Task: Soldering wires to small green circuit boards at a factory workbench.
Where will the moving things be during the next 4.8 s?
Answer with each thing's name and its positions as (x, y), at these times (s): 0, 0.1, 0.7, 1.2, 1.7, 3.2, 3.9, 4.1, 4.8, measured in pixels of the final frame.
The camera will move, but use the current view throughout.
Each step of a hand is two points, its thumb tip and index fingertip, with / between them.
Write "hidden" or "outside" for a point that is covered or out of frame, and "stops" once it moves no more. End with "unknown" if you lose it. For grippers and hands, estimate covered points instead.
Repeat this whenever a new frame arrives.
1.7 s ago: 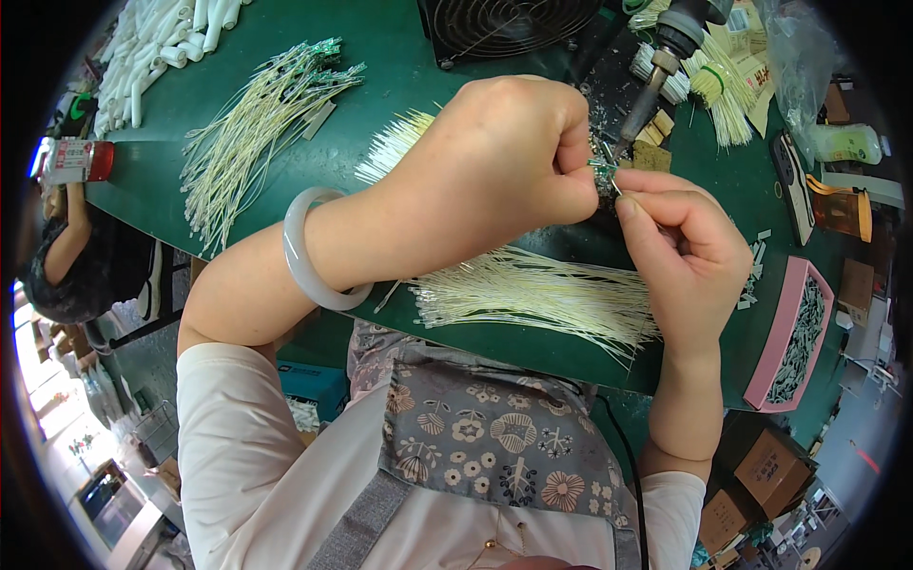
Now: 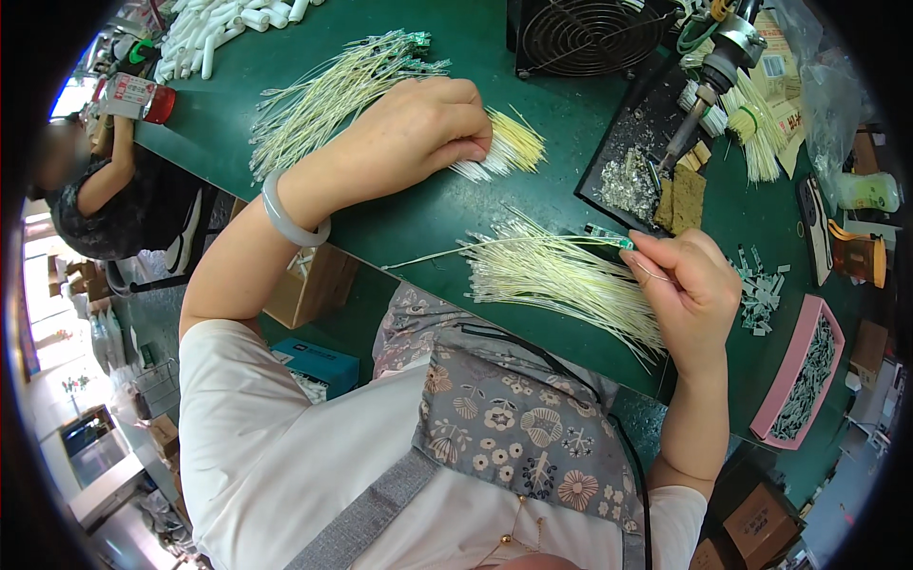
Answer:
small green circuit board with long wire: (611, 238) (610, 237) (604, 238) (616, 237) (625, 199) (644, 185) (651, 176) (652, 175) (638, 191)
short white wire: hidden hidden (571, 181) (608, 230) (616, 197) (638, 181) (644, 171) hidden hidden
thin solder wire: (648, 271) (647, 270) (643, 269) (642, 269) (650, 230) (655, 207) (662, 194) (660, 196) (654, 204)
left hand: (475, 150)/(472, 138) (476, 148)/(472, 137) (548, 188)/(555, 175) (587, 240)/(591, 229) (595, 205)/(592, 193) (612, 183)/(606, 172) (613, 179)/(610, 166) (615, 180)/(612, 166) (607, 198)/(603, 185)
right hand: (627, 258)/(636, 240) (626, 258)/(635, 240) (620, 255)/(630, 239) (622, 256)/(636, 234) (640, 234)/(650, 233) (655, 216)/(665, 216) (658, 208)/(667, 209) unknown

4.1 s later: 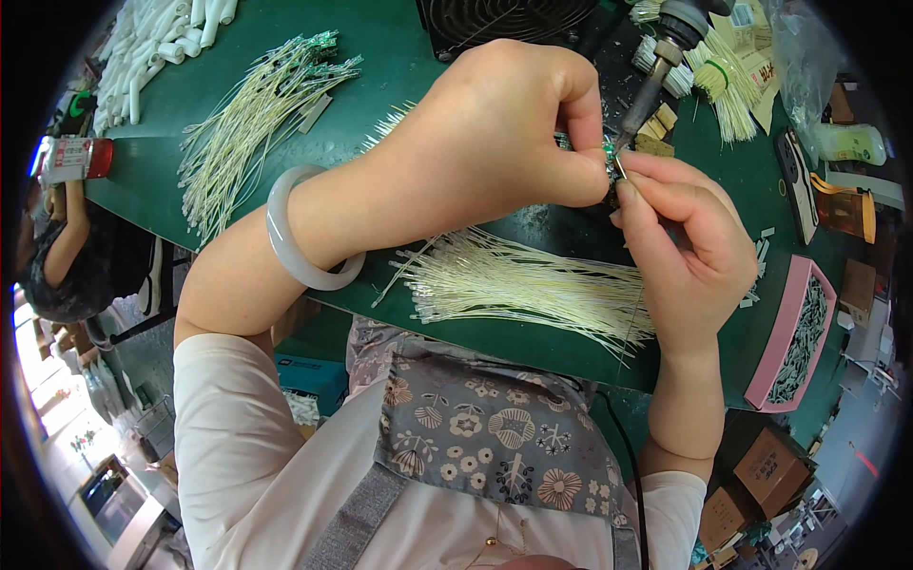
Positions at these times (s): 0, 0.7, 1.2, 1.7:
small green circuit board with long wire: (609, 152) (595, 172) (574, 161) (249, 67)
thin solder wire: (622, 177) (615, 185) (721, 301) hidden
left hand: (566, 163)/(560, 148) (559, 184)/(553, 171) (545, 166)/(535, 157) (238, 94)/(220, 96)

